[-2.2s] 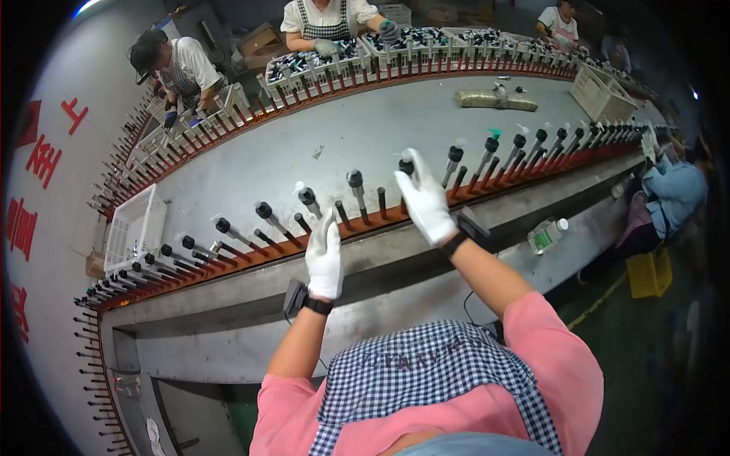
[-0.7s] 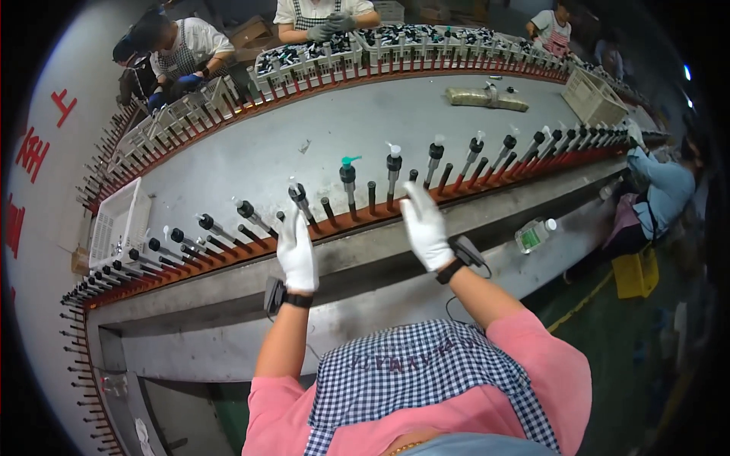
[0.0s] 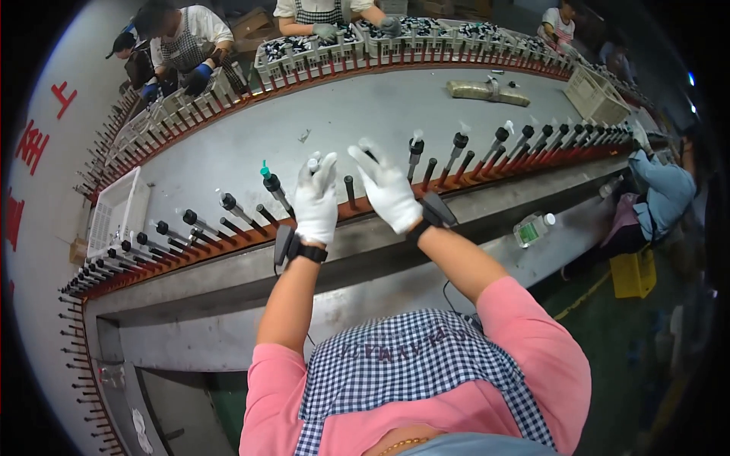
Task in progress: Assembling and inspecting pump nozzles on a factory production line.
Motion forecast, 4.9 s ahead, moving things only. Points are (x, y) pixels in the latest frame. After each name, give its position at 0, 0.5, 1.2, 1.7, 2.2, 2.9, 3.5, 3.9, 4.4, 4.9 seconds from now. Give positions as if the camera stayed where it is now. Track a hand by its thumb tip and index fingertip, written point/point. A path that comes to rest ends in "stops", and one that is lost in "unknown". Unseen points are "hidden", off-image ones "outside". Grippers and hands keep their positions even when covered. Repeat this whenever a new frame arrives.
left hand: (329, 175)/(331, 157) (411, 150)/(404, 137) (395, 154)/(389, 149) (490, 124)/(480, 120) (483, 138)/(471, 130) (525, 107)/(522, 117) (567, 120)/(555, 109) (554, 105)/(548, 114) (587, 127)/(577, 114) (580, 108)/(580, 121)
right hand: (362, 169)/(355, 148) (429, 138)/(424, 124) (466, 186)/(463, 170) (496, 113)/(488, 124) (520, 149)/(514, 138) (534, 105)/(526, 114) (566, 109)/(560, 111) (561, 105)/(553, 110) (588, 115)/(586, 109) (583, 108)/(577, 120)

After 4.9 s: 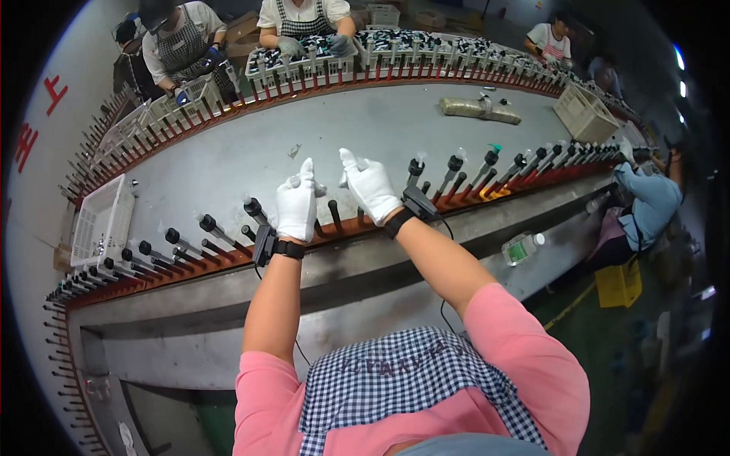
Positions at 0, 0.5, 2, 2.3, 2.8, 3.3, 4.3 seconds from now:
left hand: (312, 165)/(319, 188) (378, 220)/(369, 202) (471, 151)/(461, 155) (505, 211)/(503, 197) (525, 165)/(533, 149) (559, 155)/(563, 145) (592, 148)/(592, 138)
right hand: (341, 157)/(342, 180) (442, 170)/(451, 151) (508, 159)/(500, 153) (556, 169)/(555, 159) (552, 175)/(550, 160) (563, 140)/(559, 134) (609, 166)/(610, 155)

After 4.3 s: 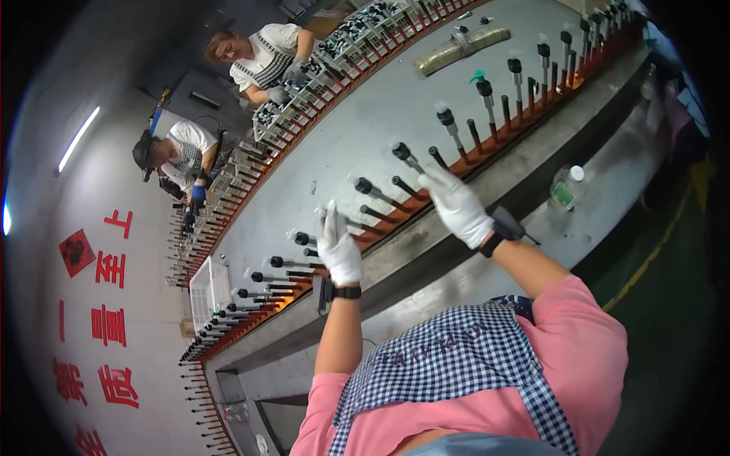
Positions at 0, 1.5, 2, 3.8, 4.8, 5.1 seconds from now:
black pump with green nozzle: (484, 87) (472, 76) (485, 74) (485, 74) hidden hidden
left hand: (341, 220)/(335, 206) (472, 90)/(471, 82) (476, 152)/(480, 133) (543, 15)/(555, 33) (572, 2)/(582, 16) (584, 12)/(579, 15)
right hand: (432, 194)/(420, 179) (470, 76)/(460, 68) (544, 97)/(534, 84) (555, 27)/(544, 14) outside/(581, 12) (604, 7)/(597, 9)

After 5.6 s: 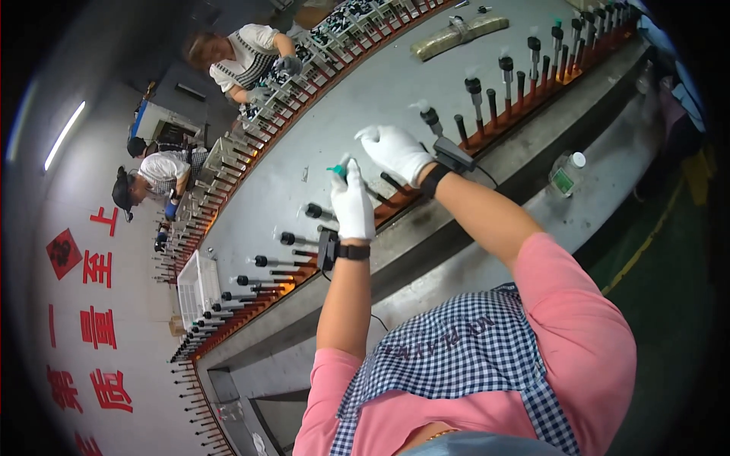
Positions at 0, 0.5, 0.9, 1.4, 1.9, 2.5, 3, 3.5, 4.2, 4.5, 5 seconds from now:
black pump with green nozzle: (342, 176) (345, 183) (358, 167) (358, 167) (358, 167) (358, 167) hidden hidden hidden hidden hidden
black pump with green nozzle: (557, 32) (557, 32) (557, 32) (557, 32) (557, 32) (557, 32) (557, 32) (538, 41) stops
left hand: (349, 167)/(349, 163) (344, 185)/(341, 177) (420, 159)/(404, 147) (408, 116)/(408, 118) (410, 136)/(394, 134) (469, 54)/(476, 68) (550, 103)/(529, 92) (518, 35)/(519, 41) (559, 22)/(548, 24) (563, 32)/(553, 29) (586, 18)/(572, 13)
right hand: (364, 139)/(360, 138) (396, 153)/(386, 142) (463, 94)/(458, 84) (453, 91)/(443, 91) (533, 54)/(527, 41) (538, 56)/(528, 50) (545, 24)/(538, 21) (593, 53)/(589, 44) (583, 24)/(579, 25) (608, 29)/(607, 20) (594, 11)/(592, 11)

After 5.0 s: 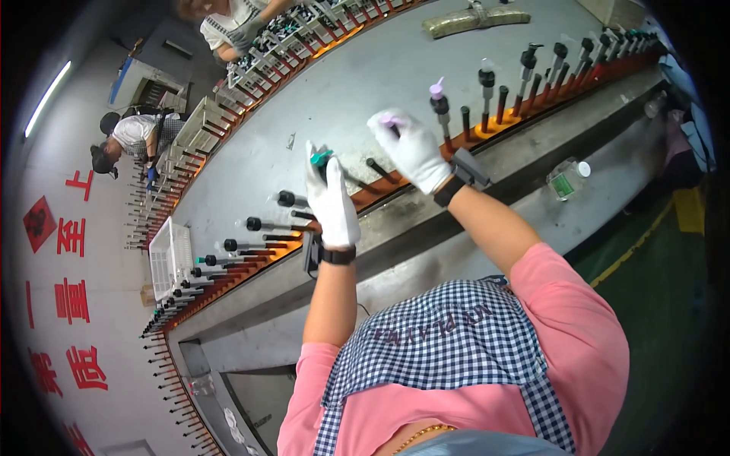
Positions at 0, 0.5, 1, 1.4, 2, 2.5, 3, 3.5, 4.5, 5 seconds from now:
black pump with purple nozzle: (439, 103) (439, 103) (425, 97) (444, 97) (444, 97) (444, 97) hidden hidden hidden hidden
left hand: (327, 164)/(314, 153) (350, 193)/(331, 182) (418, 89)/(417, 87) (496, 127)/(481, 111) (503, 34)/(510, 53) (523, 111)/(507, 106) (557, 26)/(558, 38) (573, 85)/(557, 72) (601, 70)/(589, 63) (609, 19)/(611, 32)
right hand: (375, 126)/(378, 122) (477, 82)/(488, 63) (490, 96)/(484, 85) (527, 38)/(520, 28) (524, 36)/(513, 34) (589, 72)/(590, 59) (574, 25)/(562, 20) (616, 58)/(615, 48) (637, 58)/(636, 49) (616, 26)/(609, 23)

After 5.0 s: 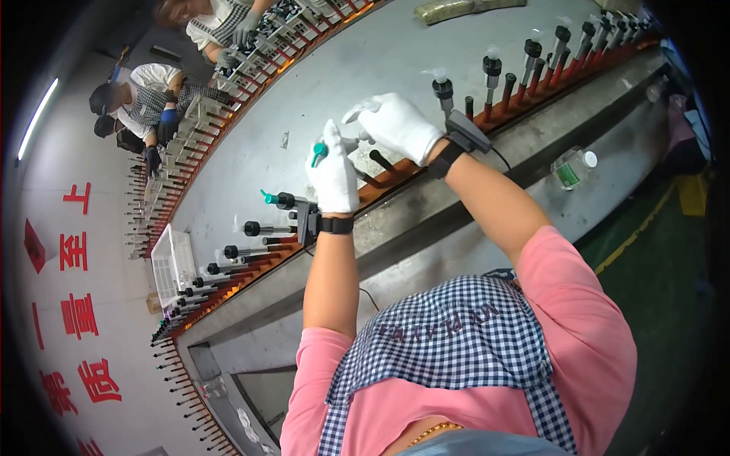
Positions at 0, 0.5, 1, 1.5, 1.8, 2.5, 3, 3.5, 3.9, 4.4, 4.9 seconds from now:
black pump with green nozzle: (324, 154) (343, 154) (343, 154) (343, 154) hidden hidden hidden hidden hidden hidden hidden
left hand: (330, 128)/(349, 142) (353, 196)/(340, 182) (389, 89)/(401, 104) (407, 159)/(391, 151) (435, 78)/(423, 72) (459, 124)/(432, 114) (466, 38)/(467, 42) (533, 83)/(509, 76) (532, 6)/(532, 15) (569, 63)/(551, 50) (568, 2)/(561, 5)
right hand: (363, 119)/(349, 122) (447, 133)/(442, 119) (409, 74)/(398, 68) (504, 96)/(508, 73) (452, 51)/(444, 43) (506, 56)/(521, 34) (497, 28)/(490, 24) (576, 50)/(581, 31) (545, 5)/(539, 1) (601, 40)/(601, 28) (580, 0)/(578, 1)

